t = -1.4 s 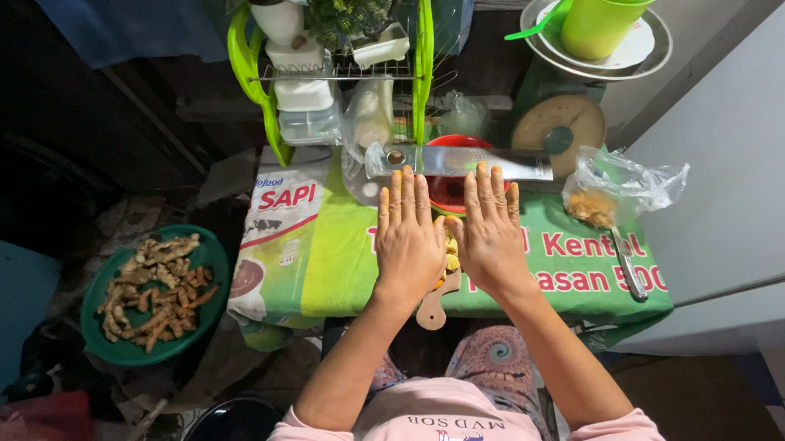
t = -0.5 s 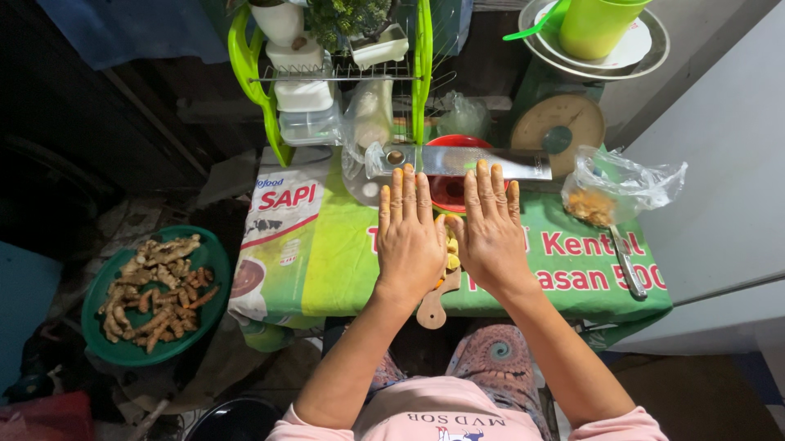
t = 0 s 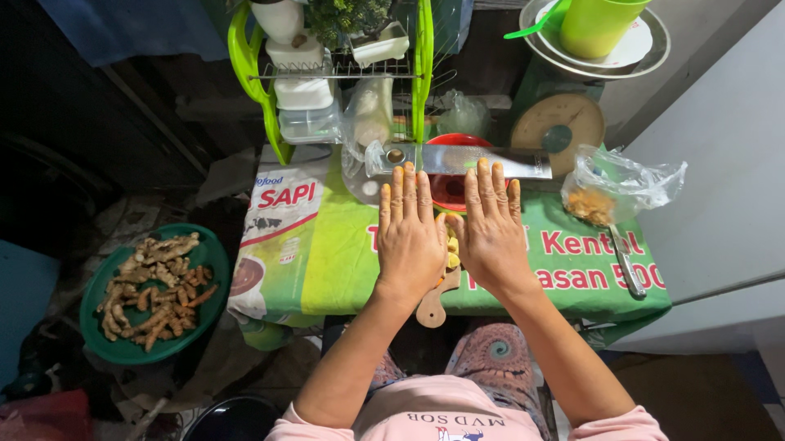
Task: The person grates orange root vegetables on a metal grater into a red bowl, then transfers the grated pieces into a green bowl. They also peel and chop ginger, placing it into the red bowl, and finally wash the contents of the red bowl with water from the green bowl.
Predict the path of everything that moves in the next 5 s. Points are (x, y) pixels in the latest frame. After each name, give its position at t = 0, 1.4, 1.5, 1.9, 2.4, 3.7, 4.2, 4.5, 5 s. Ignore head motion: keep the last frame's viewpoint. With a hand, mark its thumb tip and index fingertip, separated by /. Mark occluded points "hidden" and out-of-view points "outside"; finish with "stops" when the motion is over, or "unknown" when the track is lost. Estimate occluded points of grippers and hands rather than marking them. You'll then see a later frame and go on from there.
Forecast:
left hand: (444, 216)/(419, 171) (446, 217)/(419, 172) (446, 217)/(419, 172) (445, 216)/(418, 170) (445, 216)/(418, 171) (386, 264)/(371, 238) (380, 264)/(367, 240) (379, 267)/(366, 245) (410, 227)/(402, 217)
right hand: (449, 217)/(474, 171) (451, 217)/(474, 170) (450, 216)/(474, 169) (450, 216)/(473, 170) (448, 217)/(471, 171) (427, 260)/(432, 222) (428, 252)/(437, 217) (444, 236)/(449, 200) (462, 221)/(462, 209)

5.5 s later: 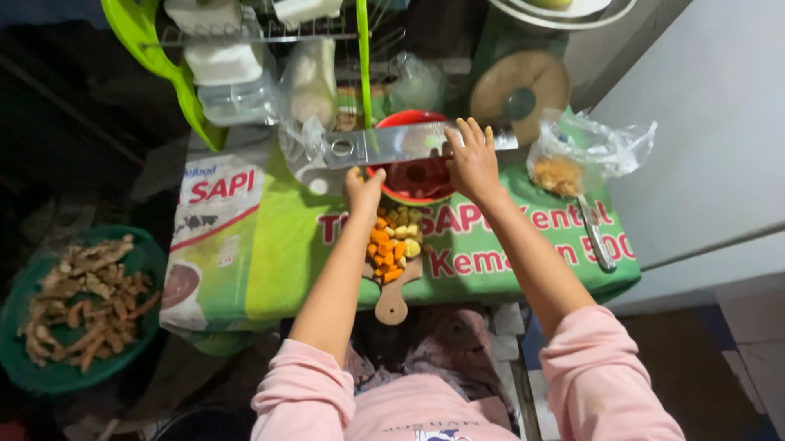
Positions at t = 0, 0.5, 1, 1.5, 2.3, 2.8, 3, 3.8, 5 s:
flat metal grater: (417, 142) (410, 147) (454, 144) (494, 162) (477, 192) (475, 198) stops
red plastic bowl: (416, 158) (409, 160) (409, 154) (395, 135) (310, 190) (285, 215) (282, 219) (283, 221) (324, 146)
left hand: (382, 170)/(360, 166) (378, 180)/(365, 169) (378, 174)/(353, 158) (357, 163)/(330, 146) (275, 223)/(243, 191) (260, 249)/(226, 222) (259, 254)/(225, 233) (261, 256)/(224, 236) (243, 260)/(215, 239)
right hand: (450, 163)/(447, 128) (446, 159)/(437, 121) (487, 202)/(516, 160) (504, 215)/(533, 198) (472, 223)/(506, 189) (332, 212)/(347, 185) (333, 216)/(340, 189) (345, 206)/(348, 190) (387, 157)/(390, 140)

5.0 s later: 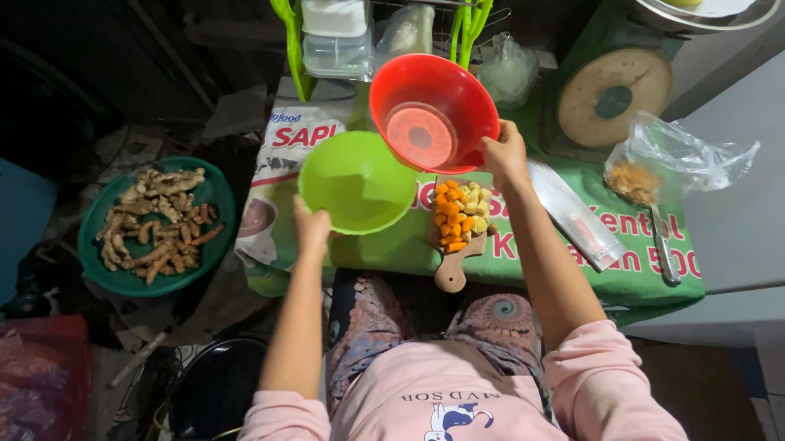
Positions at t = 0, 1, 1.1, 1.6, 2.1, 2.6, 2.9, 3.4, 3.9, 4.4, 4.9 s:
flat metal grater: (561, 206) (561, 206) (561, 206) (561, 206) (547, 185) (556, 169) (540, 178) (536, 195) stops
red plastic bowl: (433, 114) (410, 148) (406, 146) stops
lime green plastic bowl: (357, 183) (317, 210) (312, 210) (302, 200) stops
left hand: (323, 207)/(301, 182) (277, 239)/(267, 217) (274, 238)/(265, 217) (267, 231)/(250, 214) (366, 216)/(362, 194) (410, 232)/(412, 215) (420, 248)/(421, 231) (422, 255)/(420, 239) (431, 261)/(429, 245) (431, 249)/(426, 232) (401, 208)/(396, 204)
right hand: (482, 139)/(487, 124) (455, 163)/(461, 148) (451, 162)/(459, 148) (487, 179)/(492, 171) (574, 263)/(600, 211) (569, 229)/(600, 202) (529, 243)/(567, 222) (515, 238)/(526, 218) (498, 226)/(496, 213) (497, 246)/(499, 231) (458, 219)/(461, 202)

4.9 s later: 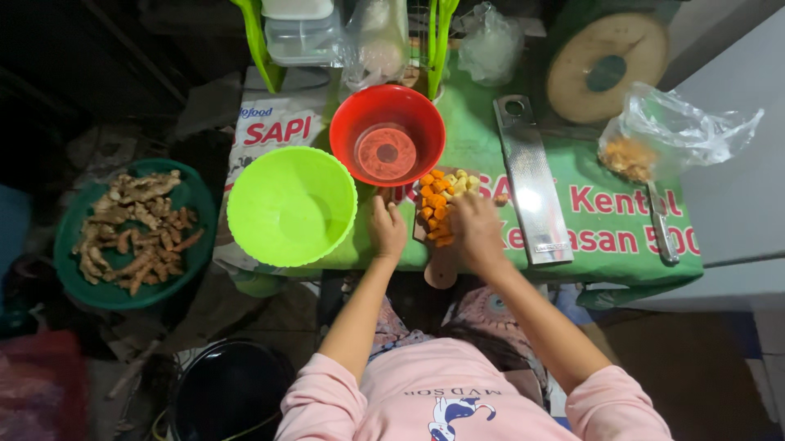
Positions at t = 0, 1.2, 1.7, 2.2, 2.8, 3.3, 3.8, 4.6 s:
handful of orange root pieces: (435, 212) hidden (472, 150) (396, 128) (377, 160) stops
handful of orange root pieces: hidden hidden (439, 234) (439, 234) (439, 234) hidden hidden (432, 192)
left hand: (393, 204)/(388, 201) (411, 215)/(401, 190) (412, 216)/(405, 200) stops
right hand: (453, 214)/(455, 196) (418, 213)/(420, 206) (459, 149)/(458, 147) (385, 130)/(389, 131) (400, 144)/(401, 136) (431, 253)/(428, 236) (427, 233)/(420, 219) (432, 213)/(430, 197)

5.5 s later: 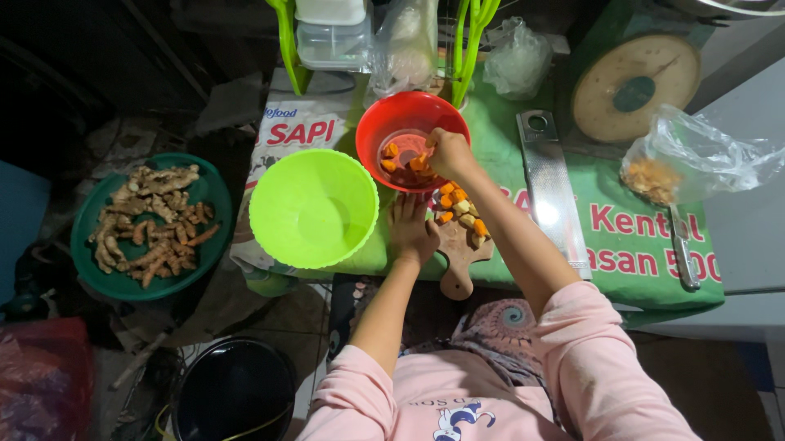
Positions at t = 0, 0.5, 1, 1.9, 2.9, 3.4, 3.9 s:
handful of orange root pieces: (451, 194) (451, 194) hidden hidden (472, 183) (423, 159) (428, 163)
right hand: (429, 160)/(430, 144) (466, 202)/(469, 183) (444, 226)/(436, 194) (447, 223)/(427, 201) (474, 199)/(467, 183) (433, 161)/(415, 155) (443, 151)/(428, 148)

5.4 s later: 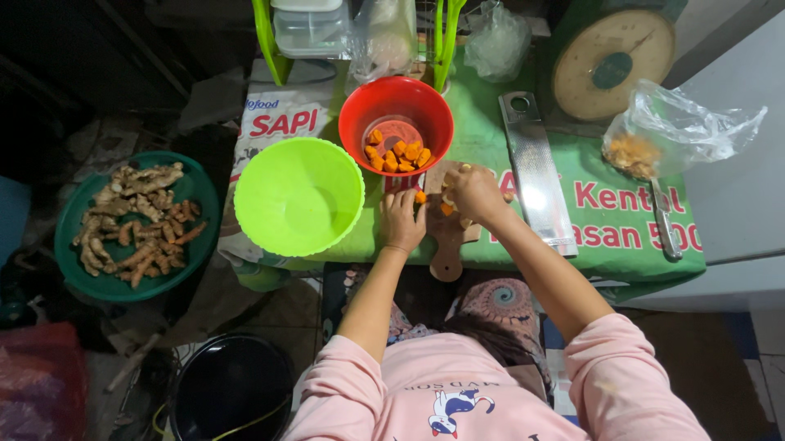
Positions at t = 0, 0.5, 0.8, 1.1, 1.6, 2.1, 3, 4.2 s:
handful of orange root pieces: (430, 202) (430, 202) (430, 202) (437, 203) (432, 204) (428, 188) (385, 141) hidden
left hand: (425, 205)/(417, 191) (428, 206)/(419, 193) (430, 212)/(422, 197) (436, 214)/(441, 197) (445, 213)/(437, 201) (432, 198)/(426, 180) (397, 164)/(401, 147) (412, 204)/(406, 194)
right hand: (450, 193)/(450, 181) (468, 212)/(472, 196) (475, 196)/(476, 186) (475, 178)/(474, 177) (464, 187)/(459, 183) (461, 188)/(461, 182) (435, 150)/(438, 147) (439, 223)/(467, 180)

